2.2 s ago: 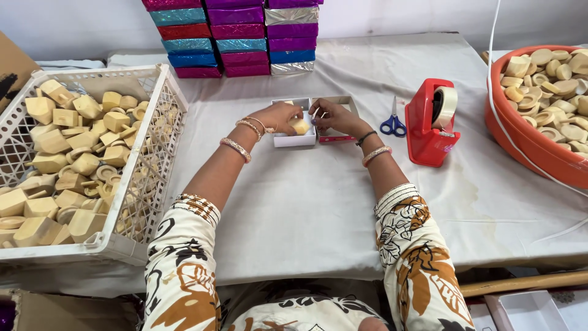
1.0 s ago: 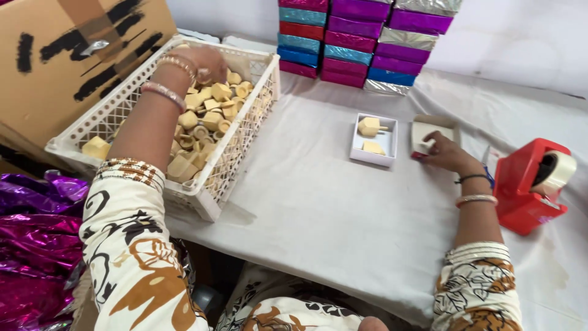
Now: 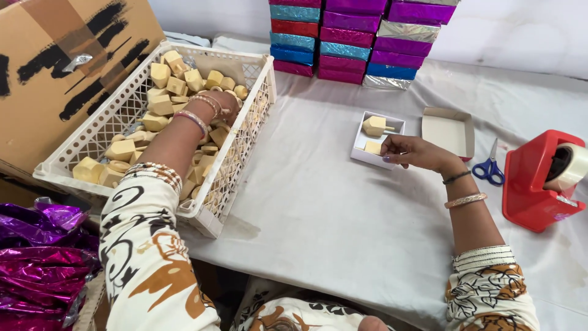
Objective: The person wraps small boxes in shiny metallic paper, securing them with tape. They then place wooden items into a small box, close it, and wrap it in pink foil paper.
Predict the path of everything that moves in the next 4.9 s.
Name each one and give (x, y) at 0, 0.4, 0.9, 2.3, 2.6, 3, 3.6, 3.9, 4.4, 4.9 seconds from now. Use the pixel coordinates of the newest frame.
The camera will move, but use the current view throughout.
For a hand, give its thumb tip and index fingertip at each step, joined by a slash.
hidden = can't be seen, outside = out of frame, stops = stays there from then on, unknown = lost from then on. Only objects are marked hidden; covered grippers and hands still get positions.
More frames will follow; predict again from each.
small round wooden cup: hidden hidden hidden (352, 166) (352, 164) (356, 162) (393, 129) (413, 125) (415, 128) (406, 134)
small round wooden cup: hidden hidden hidden hidden hidden hidden (387, 116) (413, 122) (415, 126) (407, 132)
left hand: (235, 123)/(232, 116) (250, 105)/(248, 117) (229, 105)/(228, 87) (243, 102)/(244, 103) (246, 104)/(244, 102) (250, 94)/(250, 89) (383, 129)/(399, 113) (410, 135)/(422, 118) (423, 142)/(430, 110) (398, 137)/(417, 114)
right hand: (385, 160)/(383, 157) (387, 160)/(384, 157) (390, 157)/(386, 152) (349, 165)/(340, 163) (364, 157)/(340, 152) (366, 155)/(343, 152) (425, 115)/(386, 114) (444, 111)/(410, 111) (425, 120)/(411, 117) (409, 126)/(407, 122)

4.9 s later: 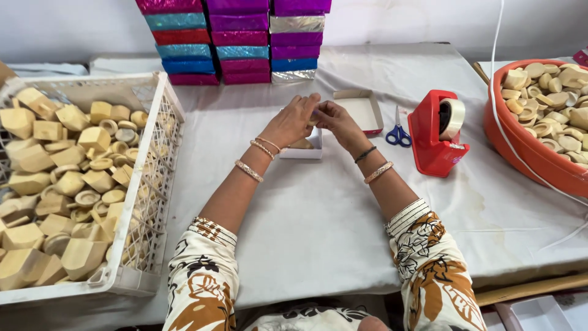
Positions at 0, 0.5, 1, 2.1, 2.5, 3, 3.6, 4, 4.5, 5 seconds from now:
floral box lid with red sides: (358, 112) (358, 112) (358, 112) (357, 112) (360, 109) (360, 109) (360, 109) (360, 110) (320, 69) (307, 124)
left hand: (308, 126)/(316, 100) (309, 132)/(311, 105) (308, 140)/(309, 116) (288, 119)/(292, 111) (287, 123)/(293, 107) (290, 123)/(294, 105) (295, 113)/(290, 103) (299, 129)/(298, 125) (296, 69)/(298, 62) (296, 121)/(290, 98)
right hand: (314, 113)/(312, 110) (319, 121)/(322, 115) (318, 125)/(320, 114) (343, 125)/(347, 117) (310, 132)/(316, 124) (310, 133)/(317, 125) (316, 125)/(322, 119) (350, 137)/(356, 127) (339, 85)/(335, 76) (323, 123)/(329, 117)

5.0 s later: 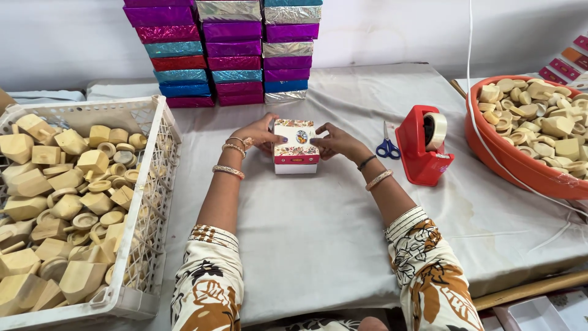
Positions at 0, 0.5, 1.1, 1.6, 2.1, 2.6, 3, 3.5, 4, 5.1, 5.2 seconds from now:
floral box lid with red sides: (296, 142) (298, 146) (288, 152) stops
left hand: (286, 139)/(279, 117) (288, 152)/(283, 124) (268, 80)/(262, 65) outside outside outside outside outside outside outside outside
right hand: (311, 140)/(316, 134) (316, 148)/(320, 127) (295, 152)/(284, 134) (278, 148)/(276, 135) (277, 146)/(273, 133) (260, 162)/(250, 152) (230, 216)/(216, 206) (265, 161)/(259, 146) (266, 162)/(259, 149) outside outside

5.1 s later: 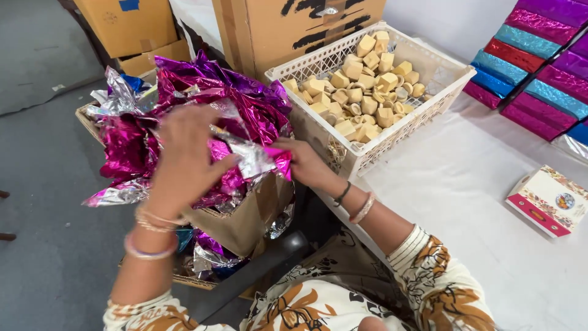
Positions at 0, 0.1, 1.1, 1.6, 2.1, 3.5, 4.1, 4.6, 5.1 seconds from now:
pink foil sheet: (221, 156) (221, 151) (392, 107) (507, 146) (483, 171) (523, 164) (513, 150) (526, 159) (533, 168)
pink foil sheet: (216, 156) (216, 152) (381, 101) (495, 139) (468, 163) (498, 117) (464, 113) (515, 121) (538, 135)
left hand: (241, 162)/(223, 121) (221, 164)/(199, 107) (191, 159)/(196, 120) (198, 146)/(204, 129) (193, 162)/(188, 162) (447, 110)/(453, 98) (423, 97)/(424, 84) (483, 169)/(525, 144) (506, 170)/(523, 157)
right hand: (272, 165)/(261, 151) (278, 162)/(266, 147) (476, 149)/(465, 141) outside/(587, 153) (558, 183)/(550, 171) (551, 191)/(554, 182) (556, 189)/(565, 176) (554, 178)/(543, 162) (526, 191)/(526, 176)

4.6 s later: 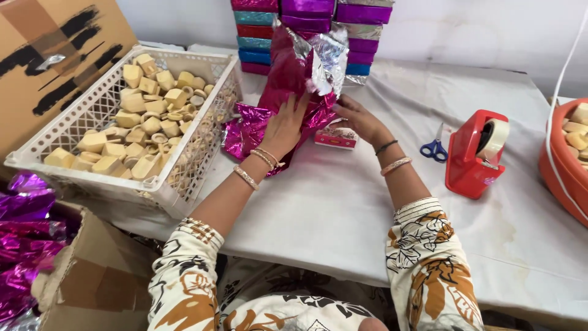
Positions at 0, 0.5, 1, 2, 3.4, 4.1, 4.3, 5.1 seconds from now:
pink foil sheet: (285, 112) (295, 117) (298, 112) (294, 120) (309, 121) (314, 119) stops
pink foil sheet: (289, 78) (311, 80) (309, 74) (215, 62) (78, 105) outside (2, 302) outside
left hand: (295, 124)/(303, 92) (310, 116)/(312, 101) (319, 117)/(333, 104) (162, 47)/(143, 24) (81, 89)/(53, 55) (19, 282)/(23, 263) (55, 308)/(47, 311) (62, 304)/(66, 298)
right hand: (336, 106)/(327, 97) (329, 123)/(325, 112) (334, 131)/(331, 124) (352, 126)/(342, 116) (314, 128)/(307, 125) (318, 127)/(318, 125) (321, 127)/(321, 124) (315, 126)/(315, 123)

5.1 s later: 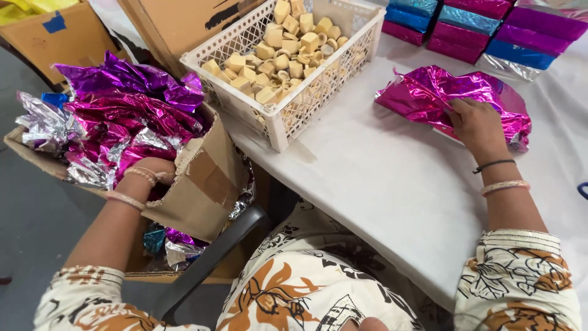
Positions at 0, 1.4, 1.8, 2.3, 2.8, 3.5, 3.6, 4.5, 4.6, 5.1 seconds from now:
pink foil sheet: (455, 104) (481, 74) (476, 61) (466, 80) (455, 76) (449, 75) (451, 72) (448, 63) (417, 55) (410, 63)
left hand: (180, 177)/(183, 174) (441, 31)/(445, 27) (434, 24)/(434, 16) (471, 91)/(475, 81) (464, 56)/(467, 51) (494, 74)/(491, 60) (495, 73)/(498, 60) (492, 34)/(491, 34) (498, 45)/(497, 44) (498, 90)/(507, 52)
right hand: (450, 112)/(453, 108) (540, 108)/(551, 101) (550, 108)/(569, 100) (498, 107)/(524, 95) (540, 94)/(549, 70) (502, 94)/(521, 68) (502, 93)/(521, 68) (531, 81)/(530, 63) (510, 82)/(527, 54) (517, 77)/(523, 73)

